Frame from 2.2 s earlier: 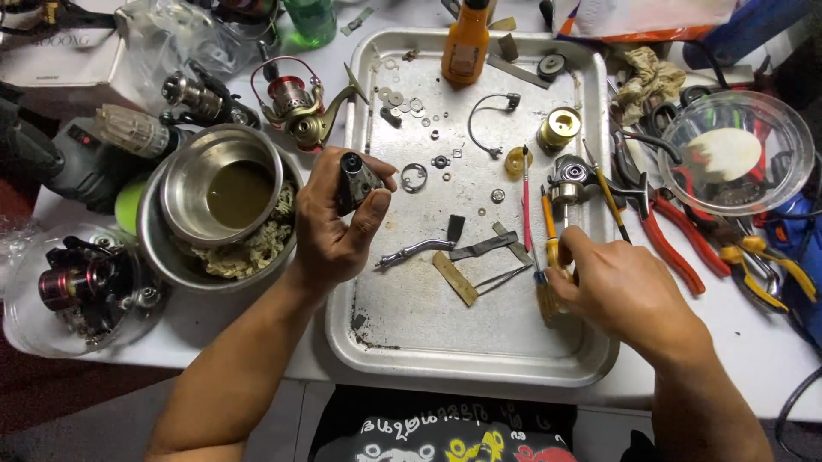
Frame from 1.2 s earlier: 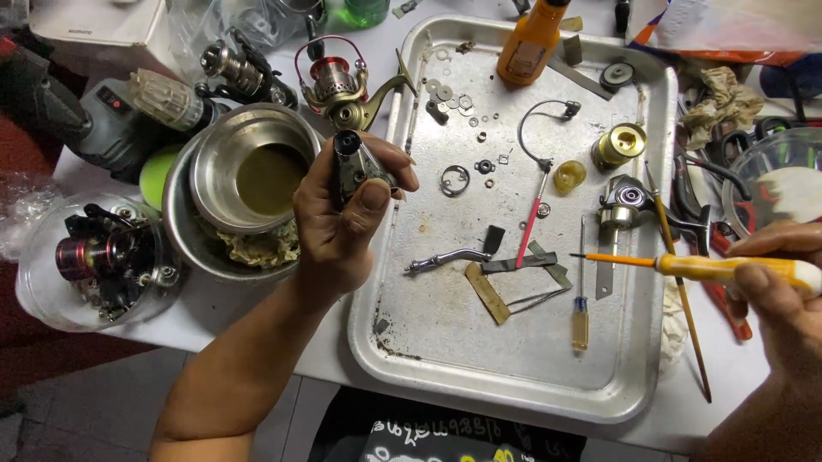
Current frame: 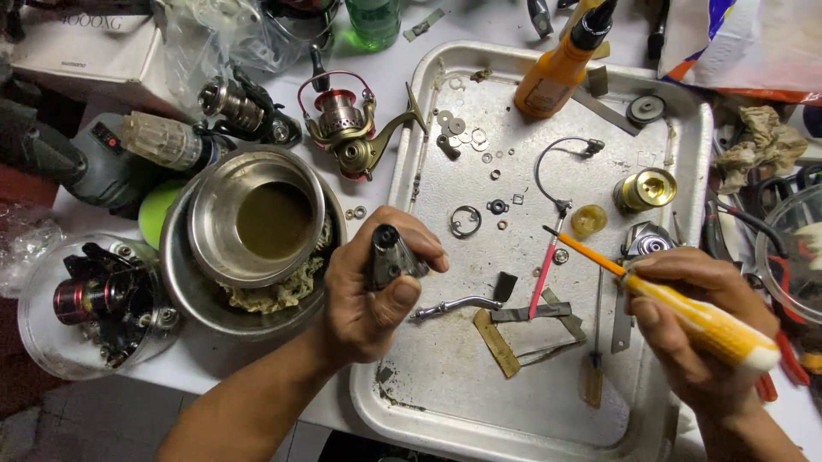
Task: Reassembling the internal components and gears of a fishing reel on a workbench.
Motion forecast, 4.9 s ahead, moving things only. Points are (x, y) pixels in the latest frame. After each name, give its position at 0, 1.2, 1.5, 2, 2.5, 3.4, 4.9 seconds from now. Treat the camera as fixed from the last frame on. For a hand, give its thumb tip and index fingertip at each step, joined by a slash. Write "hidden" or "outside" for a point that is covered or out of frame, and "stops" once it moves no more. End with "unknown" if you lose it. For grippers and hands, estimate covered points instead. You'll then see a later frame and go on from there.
dark fishing reel body: (392, 258) (489, 304) (491, 328) (478, 322) (479, 345) (465, 347) (453, 290)
yellow-handled screwdriver: (668, 302) (634, 287) (644, 306) (605, 277) (549, 255) (473, 216) (749, 211)
left hand: (411, 280)/(435, 263) (515, 326)/(510, 287) (514, 342)/(513, 307) (502, 336)/(502, 293) (499, 361)/(503, 318) (486, 359)/(490, 316) (479, 315)/(468, 302)
right hand: (647, 303)/(654, 271) (600, 298)/(613, 264) (612, 314)/(608, 292) (586, 298)/(588, 265) (538, 281)/(542, 241) (463, 242)/(466, 210) (726, 190)/(753, 198)

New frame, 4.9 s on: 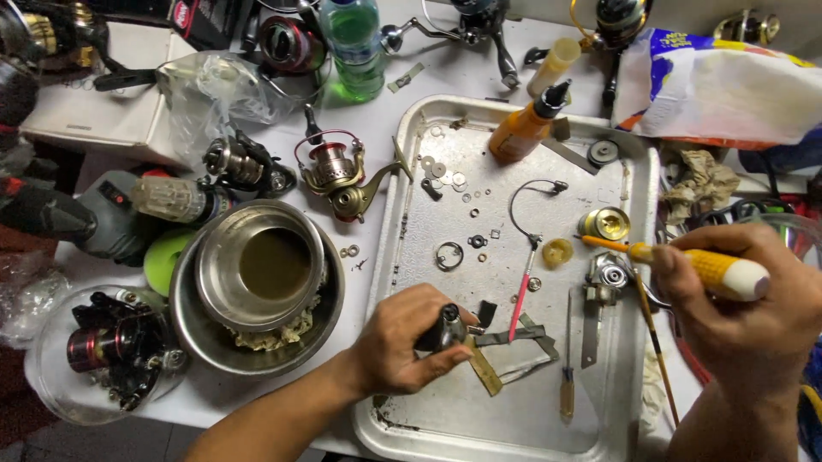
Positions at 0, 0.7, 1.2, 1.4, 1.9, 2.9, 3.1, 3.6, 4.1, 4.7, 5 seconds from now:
dark fishing reel body: (443, 331) (448, 318) (454, 314) (453, 313) (450, 306) (348, 280) (345, 277) (376, 273) (376, 271) (352, 276) (352, 273)
yellow-handled screwdriver: (678, 262) (699, 255) (686, 286) (674, 293) (716, 273) (459, 341) (453, 336) (549, 270) (521, 287) (459, 320) (459, 317)
left hand: (466, 355)/(456, 339) (469, 337)/(471, 320) (478, 334)/(478, 313) (476, 332)/(476, 314) (471, 327)/(473, 308) (360, 295)/(384, 266) (348, 289)/(386, 271) (382, 284)/(414, 265) (377, 281)/(408, 260) (354, 294)/(389, 269) (355, 292)/(389, 268)
right hand: (661, 244)/(682, 249) (674, 289)/(681, 257) (664, 319)/(677, 286) (655, 333)/(669, 297) (684, 308)/(708, 273) (458, 360)/(445, 332) (449, 355)/(436, 328) (545, 281)/(549, 255) (521, 299)/(527, 273) (473, 343)/(455, 315) (472, 340)/(457, 311)

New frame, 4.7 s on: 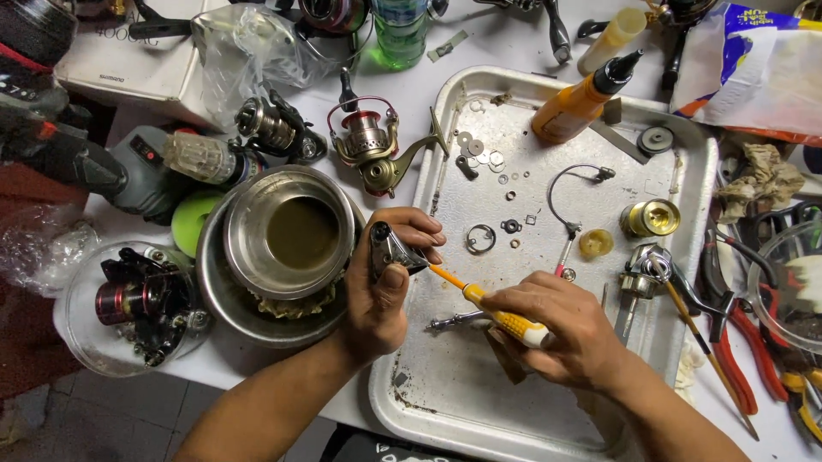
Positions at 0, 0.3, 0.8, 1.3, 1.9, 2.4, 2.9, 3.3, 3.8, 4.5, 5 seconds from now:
dark fishing reel body: (390, 250) (390, 246) (393, 248) (436, 268) (418, 259) (403, 254) (406, 247) (415, 254) (435, 285) (394, 249) (425, 243)
yellow-handled screwdriver: (492, 305) (493, 302) (517, 297) (591, 252) (580, 256) (498, 285) (586, 253) (608, 285) (641, 292) (487, 284) (493, 287)
left hand: (394, 268)/(428, 246) (395, 266)/(428, 245) (400, 266)/(429, 245) (446, 288)/(469, 273) (433, 278)/(454, 245) (420, 269)/(439, 234) (418, 263)/(441, 234) (428, 274)/(453, 241) (449, 308)/(475, 275) (406, 264)/(430, 231) (436, 245)/(455, 223)
right hand: (506, 331)/(488, 300) (505, 327)/(491, 296) (523, 325)/(521, 288) (644, 252)/(609, 239) (618, 267)/(605, 246) (505, 313)/(497, 276) (640, 251)/(603, 243) (657, 315)/(637, 276) (700, 329)/(677, 285) (500, 320)/(484, 287) (501, 320)/(491, 284)

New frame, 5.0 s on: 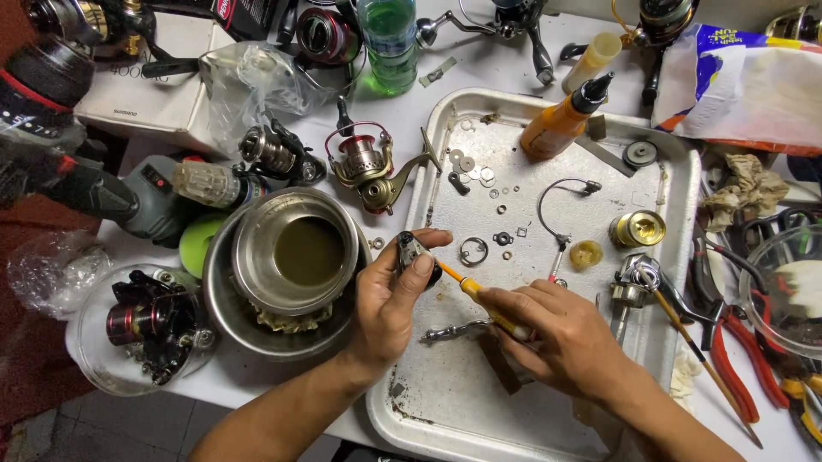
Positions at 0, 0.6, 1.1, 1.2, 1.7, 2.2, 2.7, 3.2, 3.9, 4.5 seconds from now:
dark fishing reel body: (415, 257) (413, 255) (447, 301) (454, 309) (455, 324) (457, 331) (458, 337) (461, 343) (465, 347) (472, 348)
yellow-handled screwdriver: (484, 298) (510, 288) (635, 296) (640, 301) (636, 312) (638, 312) (635, 310) (643, 314) (642, 320) (637, 334)
left hand: (425, 258)/(444, 238) (420, 256)/(439, 234) (461, 326)/(485, 294) (470, 333)/(490, 301) (472, 351)/(494, 312) (475, 358)/(497, 325) (476, 366)/(502, 331) (480, 372)/(505, 332) (484, 376)/(509, 340) (498, 372)/(510, 335)
right hand: (494, 330)/(482, 295) (522, 318)/(516, 280) (704, 316)/(666, 282) (719, 322)/(675, 288) (713, 325)/(663, 294) (713, 323)/(664, 294) (710, 313)/(663, 290) (724, 322)/(672, 296) (713, 329)/(669, 299) (684, 349)/(690, 313)

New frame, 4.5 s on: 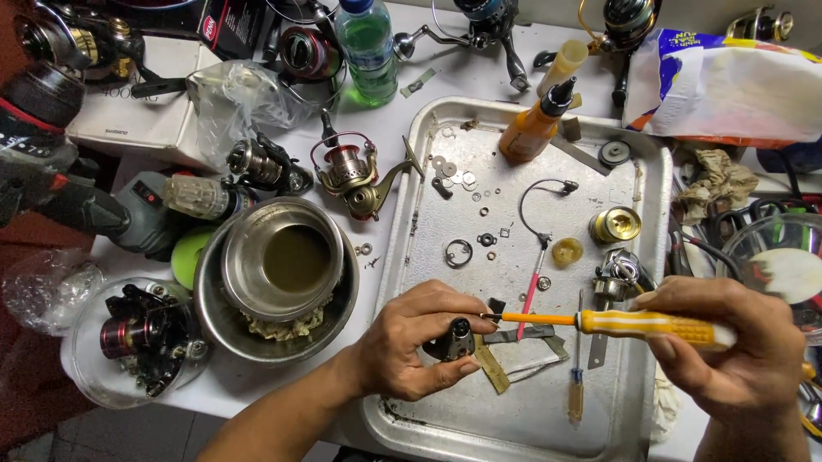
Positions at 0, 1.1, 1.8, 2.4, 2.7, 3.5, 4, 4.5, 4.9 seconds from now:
dark fishing reel body: (453, 341) (452, 318) (455, 317) (450, 303) (450, 302) (447, 295) (445, 294) (448, 299) (449, 303)
yellow-handled screwdriver: (613, 323) (613, 348) (586, 345) (576, 322) (573, 321) (565, 315) (559, 311) (562, 315) (565, 319)
left hand: (479, 364)/(489, 328) (477, 335)/(478, 304) (477, 333)/(478, 300) (469, 320)/(467, 286) (469, 318)/(465, 285) (461, 308)/(461, 278) (460, 307)/(460, 280) (462, 313)/(462, 283) (465, 321)/(464, 291)
right hand: (656, 334)/(661, 301) (642, 375)/(653, 334) (605, 367)/(614, 338) (622, 355)/(640, 295) (629, 335)/(625, 320) (623, 319)/(651, 343) (616, 313)/(634, 335) (625, 330)/(616, 291) (624, 336)/(620, 303)

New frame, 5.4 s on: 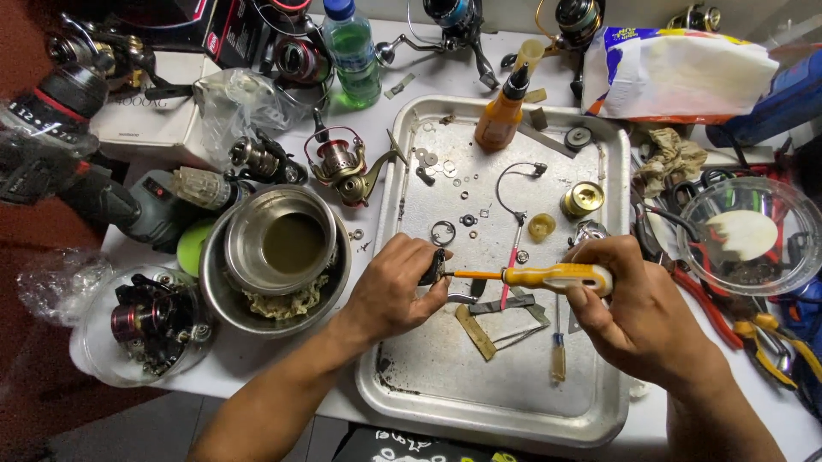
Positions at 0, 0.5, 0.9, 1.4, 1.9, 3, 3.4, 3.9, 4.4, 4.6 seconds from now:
dark fishing reel body: (433, 268) (427, 263) (424, 256) (428, 260) (427, 258) (416, 257) (444, 289) (461, 301) (463, 273) (467, 273)
yellow-handled screwdriver: (533, 277) (529, 271) (523, 267) (526, 266) (524, 264) (484, 348) (484, 380) stops
left hand: (447, 280)/(443, 257) (443, 272)/(442, 251) (436, 265)/(436, 244) (441, 269)/(437, 247) (441, 264)/(439, 243) (436, 272)/(436, 226) (471, 315)/(448, 246) (481, 328)/(466, 264) (465, 303)/(445, 229) (473, 304)/(452, 244)
right hand: (578, 290)/(587, 259) (571, 269)/(586, 282) (567, 271)/(580, 277) (564, 257)/(584, 276) (561, 258)/(581, 278) (512, 356)/(528, 351) (504, 407)/(524, 392) (477, 322)/(492, 289) (487, 299)/(487, 276) (492, 287)/(491, 262)

